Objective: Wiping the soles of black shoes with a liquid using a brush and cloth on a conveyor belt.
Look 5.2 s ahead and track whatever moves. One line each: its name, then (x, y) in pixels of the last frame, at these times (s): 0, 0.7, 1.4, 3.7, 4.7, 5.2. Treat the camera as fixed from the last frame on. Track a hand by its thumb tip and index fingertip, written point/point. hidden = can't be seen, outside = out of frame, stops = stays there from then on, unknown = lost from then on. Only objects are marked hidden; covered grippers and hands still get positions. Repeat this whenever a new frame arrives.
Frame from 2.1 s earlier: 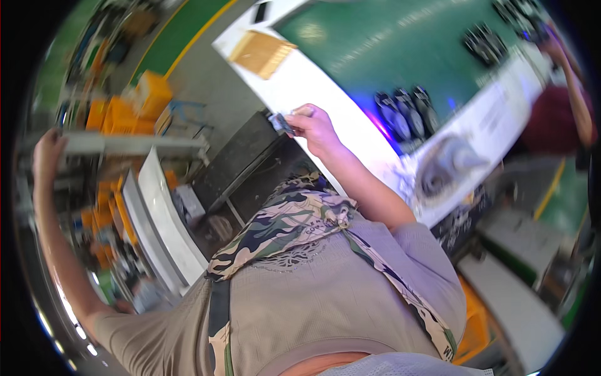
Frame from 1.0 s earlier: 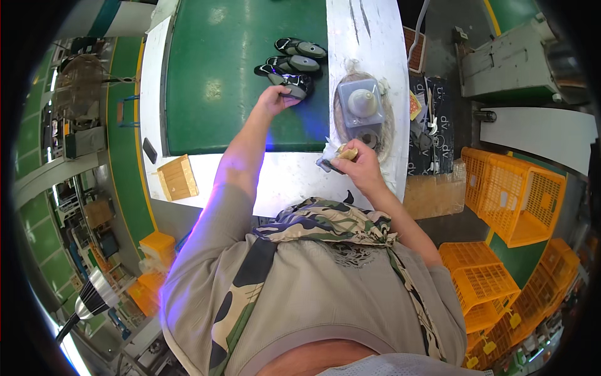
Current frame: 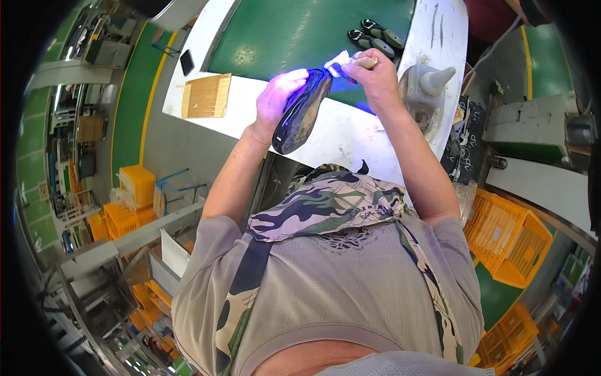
small brush with white cloth: (348, 66) (244, 97) (196, 147) (252, 146) (429, 163) (405, 124)
glossy black wedge shoe: (302, 111) (234, 141) (200, 191) (151, 269) hidden hidden
glossy black wedge shoe: (371, 43) (371, 43) (371, 43) (371, 43) (360, 64) (341, 44)
left hand: (310, 98)/(303, 82) (253, 147)/(246, 125) (224, 192)/(223, 170) (157, 270)/(153, 269) (372, 59)/(366, 66) (340, 54)/(346, 47)
right hand: (345, 66)/(354, 61) (245, 104)/(254, 90) (201, 148)/(201, 140) (249, 142)/(253, 140) (428, 158)/(432, 161) (404, 123)/(411, 124)

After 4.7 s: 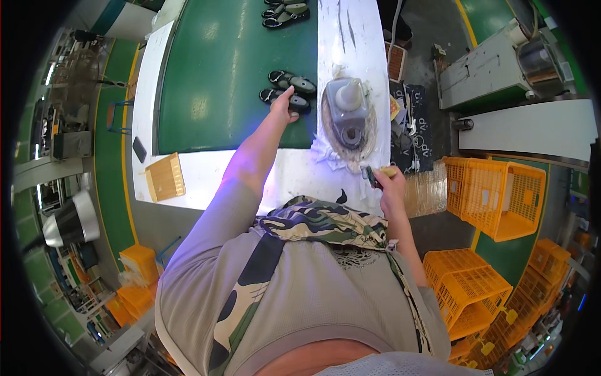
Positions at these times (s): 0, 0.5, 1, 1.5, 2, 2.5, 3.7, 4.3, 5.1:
small brush with white cloth: (377, 175) (337, 151) (245, 131) (180, 208) (151, 244) (171, 264) (175, 252) (223, 203) (378, 167)
glossy black wedge shoe: (285, 100) (251, 97) (218, 199) (187, 237) (181, 271) (170, 281) (163, 343) hidden hidden
glossy black wedge shoe: (292, 82) (292, 82) (292, 82) (292, 82) (292, 82) (292, 82) (292, 82) (292, 82) (291, 100)
left hand: (294, 89)/(293, 98) (254, 108)/(259, 95) (231, 182)/(214, 168) (202, 229)/(185, 217) (200, 270)/(190, 252) (177, 274)/(176, 261) (159, 340)/(161, 336) (141, 305)/(141, 308) (302, 97)/(300, 101)
right hand: (374, 171)/(380, 171) (336, 150)/(343, 147) (244, 135)/(249, 125) (181, 211)/(180, 199) (155, 246)/(151, 239) (175, 264)/(169, 258) (173, 253)/(173, 247) (220, 202)/(224, 199) (378, 163)/(381, 163)

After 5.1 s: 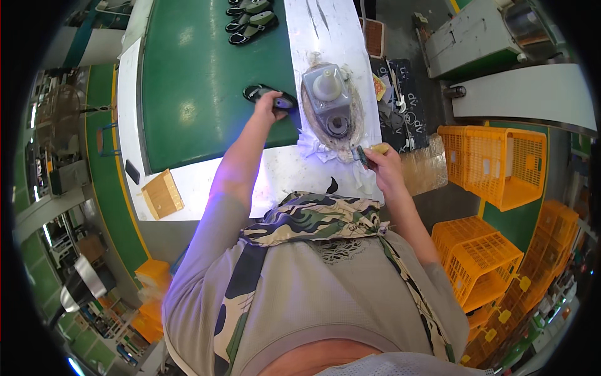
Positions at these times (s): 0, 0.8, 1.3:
small brush with white cloth: (368, 154) (243, 132) (183, 219)
glossy black wedge shoe: (269, 97) (185, 204) (186, 282)
left hand: (280, 92)/(280, 95) (218, 182)/(187, 168) (197, 243)/(175, 241)
right hand: (367, 150)/(371, 150) (242, 135)/(249, 127) (183, 220)/(184, 211)

